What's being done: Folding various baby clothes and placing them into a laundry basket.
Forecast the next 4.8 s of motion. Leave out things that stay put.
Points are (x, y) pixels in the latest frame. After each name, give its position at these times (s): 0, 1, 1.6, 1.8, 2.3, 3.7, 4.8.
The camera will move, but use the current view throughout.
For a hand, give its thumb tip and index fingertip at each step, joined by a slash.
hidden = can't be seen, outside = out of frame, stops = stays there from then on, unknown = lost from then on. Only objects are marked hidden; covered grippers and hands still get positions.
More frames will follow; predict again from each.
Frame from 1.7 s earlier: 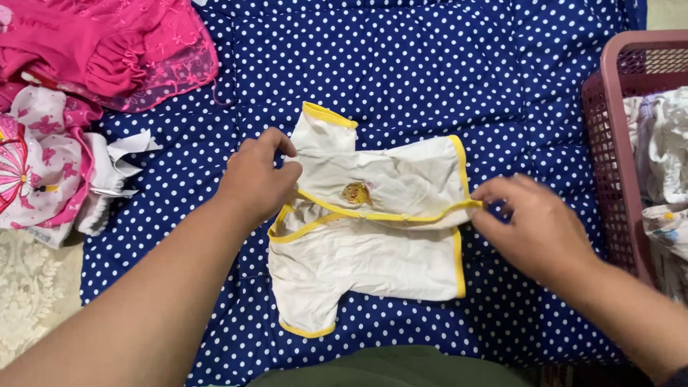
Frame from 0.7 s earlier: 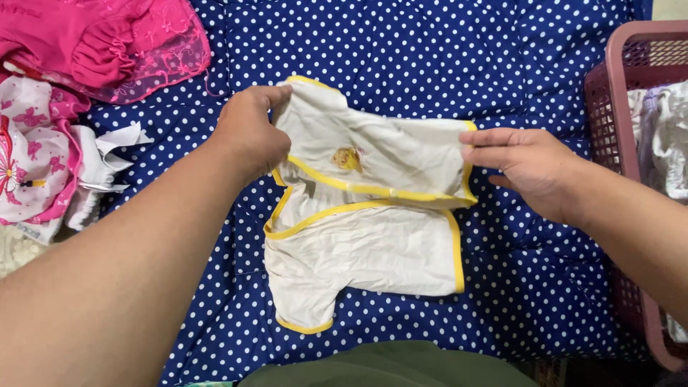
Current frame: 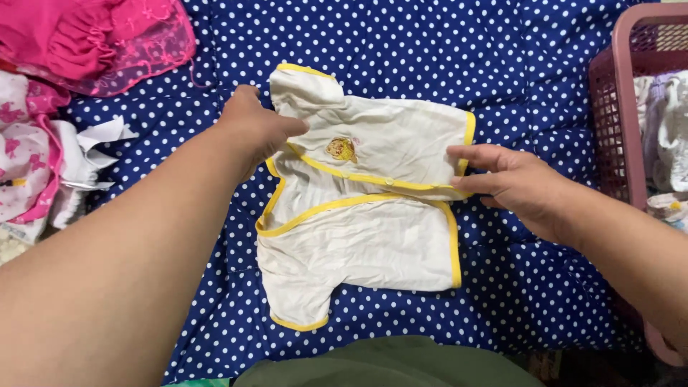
white baby shirt with yellow trim: (361, 193) (367, 190) (363, 197) (364, 193) (357, 195) (360, 237) (375, 198)
left hand: (303, 127)/(253, 93) (308, 118)/(279, 99) (306, 243)/(265, 219) (282, 252)/(249, 221) (268, 237)/(270, 234) (272, 303)/(275, 299) (294, 152)/(296, 162)
right hand: (450, 176)/(446, 155) (457, 190)/(451, 168) (431, 312)/(416, 293) (443, 311)/(416, 294) (435, 306)/(414, 265) (449, 304)/(437, 314) (476, 210)/(451, 202)

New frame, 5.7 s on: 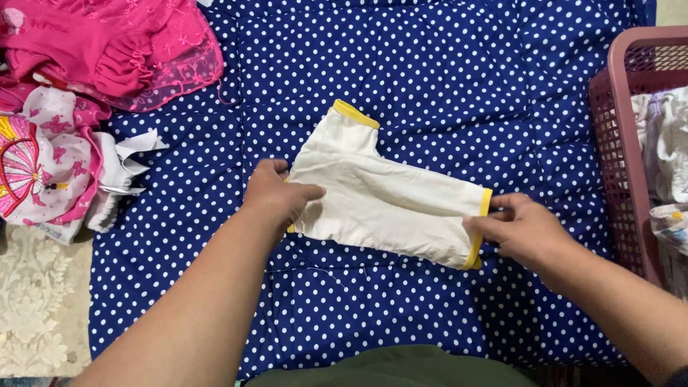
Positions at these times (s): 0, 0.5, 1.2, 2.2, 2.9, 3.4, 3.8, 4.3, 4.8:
white baby shirt with yellow trim: (382, 201) (387, 208) (381, 210) (379, 213) (383, 215) (386, 216) (387, 215) (399, 215) (424, 217)
left hand: (319, 193)/(281, 164) (306, 226)/(298, 201) (309, 217)/(295, 184) (323, 183)/(320, 156) (331, 197)/(331, 200) (330, 215)/(323, 196) (329, 211)/(326, 191) (369, 199)/(352, 172) (405, 162)/(410, 178)
right hand: (468, 220)/(493, 203) (468, 229)/(467, 231) (432, 262)/(407, 230) (449, 271)/(438, 226) (444, 271)/(438, 232) (443, 273)/(438, 231) (438, 262)/(437, 228) (420, 203)/(412, 210) (429, 209)/(422, 207)

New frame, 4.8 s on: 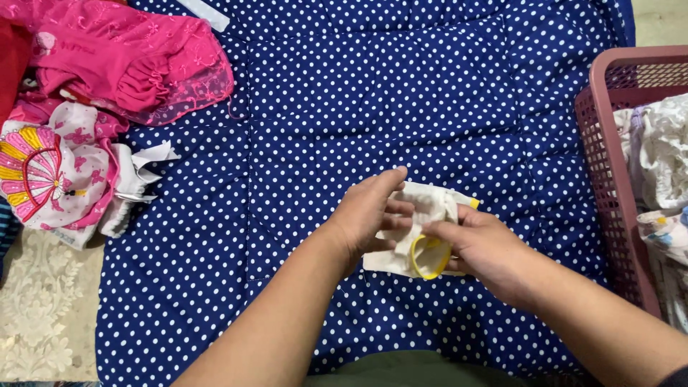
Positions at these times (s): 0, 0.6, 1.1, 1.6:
left hand: (400, 175)/(406, 191) (372, 259)/(380, 231) (382, 278)/(389, 238) (385, 278)/(395, 234)
right hand: (424, 220)/(418, 218) (451, 217)/(453, 218) (448, 242)/(463, 216) (423, 252)/(434, 179)

